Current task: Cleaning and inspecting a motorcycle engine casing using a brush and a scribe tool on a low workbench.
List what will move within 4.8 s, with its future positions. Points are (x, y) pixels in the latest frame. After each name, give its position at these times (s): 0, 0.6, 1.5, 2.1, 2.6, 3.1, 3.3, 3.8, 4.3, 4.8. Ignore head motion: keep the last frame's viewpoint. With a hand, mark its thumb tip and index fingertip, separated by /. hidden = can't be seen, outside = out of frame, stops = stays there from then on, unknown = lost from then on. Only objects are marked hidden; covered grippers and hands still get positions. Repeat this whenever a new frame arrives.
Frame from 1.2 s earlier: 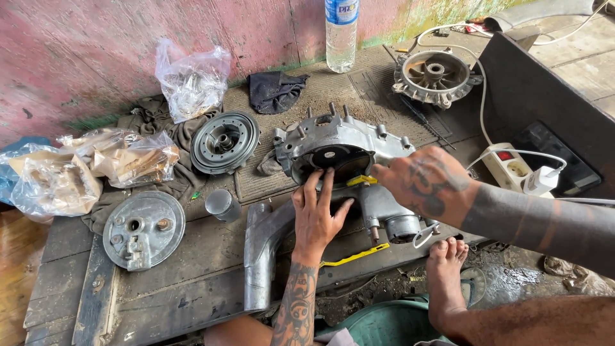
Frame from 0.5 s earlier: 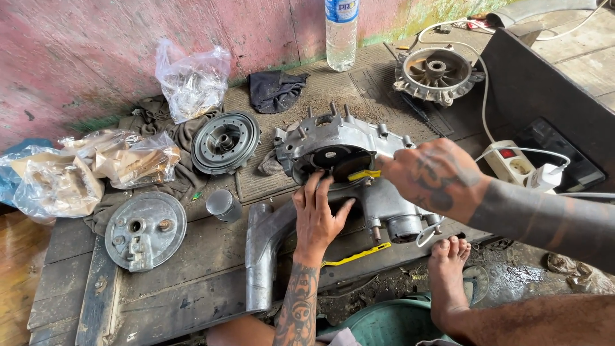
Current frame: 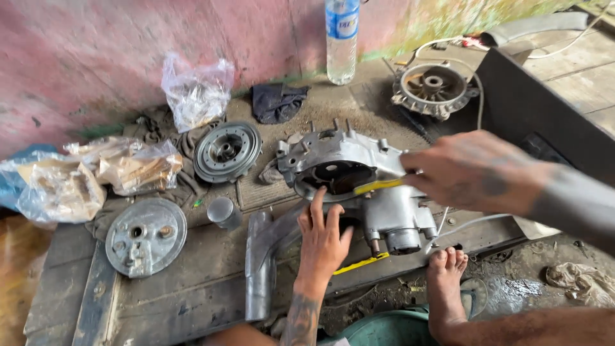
silver motorcycle engine casing: (350, 188) (350, 188) (348, 187) (349, 184) (350, 185) (351, 185) (353, 191) (353, 189) (353, 202) (354, 203)
yellow-handled wire brush: (386, 185) (409, 222) (402, 188) (408, 191) (446, 159) (410, 162) (409, 154) (406, 151) (416, 159) (418, 170)
left hand: (346, 230)/(339, 213) (273, 254)/(241, 224) (325, 201)/(287, 164) (323, 209)/(297, 177) (318, 207)/(282, 166) (323, 198)/(288, 169) (327, 205)/(299, 178) (328, 206)/(313, 192) (329, 218)/(310, 198) (328, 216)/(310, 193)
right hand: (417, 181)/(426, 185) (436, 220)/(439, 218) (414, 191)/(434, 197) (443, 188)/(426, 180) (474, 161)/(472, 167) (423, 174)/(410, 161) (423, 166)/(411, 154) (419, 168)/(406, 149) (433, 177)/(418, 155) (438, 191)/(422, 167)

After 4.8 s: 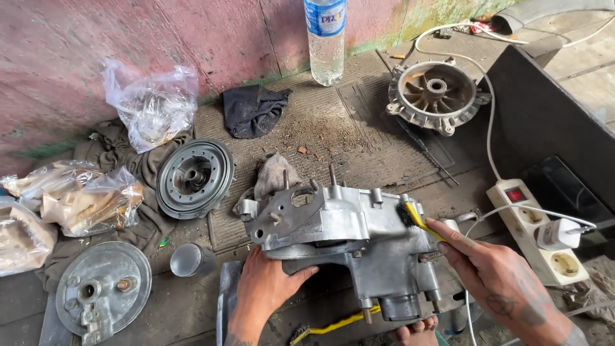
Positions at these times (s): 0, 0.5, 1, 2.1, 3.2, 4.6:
silver motorcycle engine casing: (344, 240) (346, 247) (344, 234) (338, 234) (335, 235) (339, 227)
yellow-handled wire brush: (423, 223) (430, 221) (433, 208) (435, 248) (614, 241) (319, 310)
left hand: (313, 270)/(291, 238) (310, 264)/(296, 251) (313, 259)/(296, 239) (314, 272)/(292, 250) (311, 279)/(289, 257) (307, 276)/(290, 248)
right hand: (447, 255)/(428, 220) (458, 248)/(439, 213) (455, 234)/(435, 199) (459, 281)/(449, 236) (605, 266)/(600, 225) (447, 164)/(460, 157)

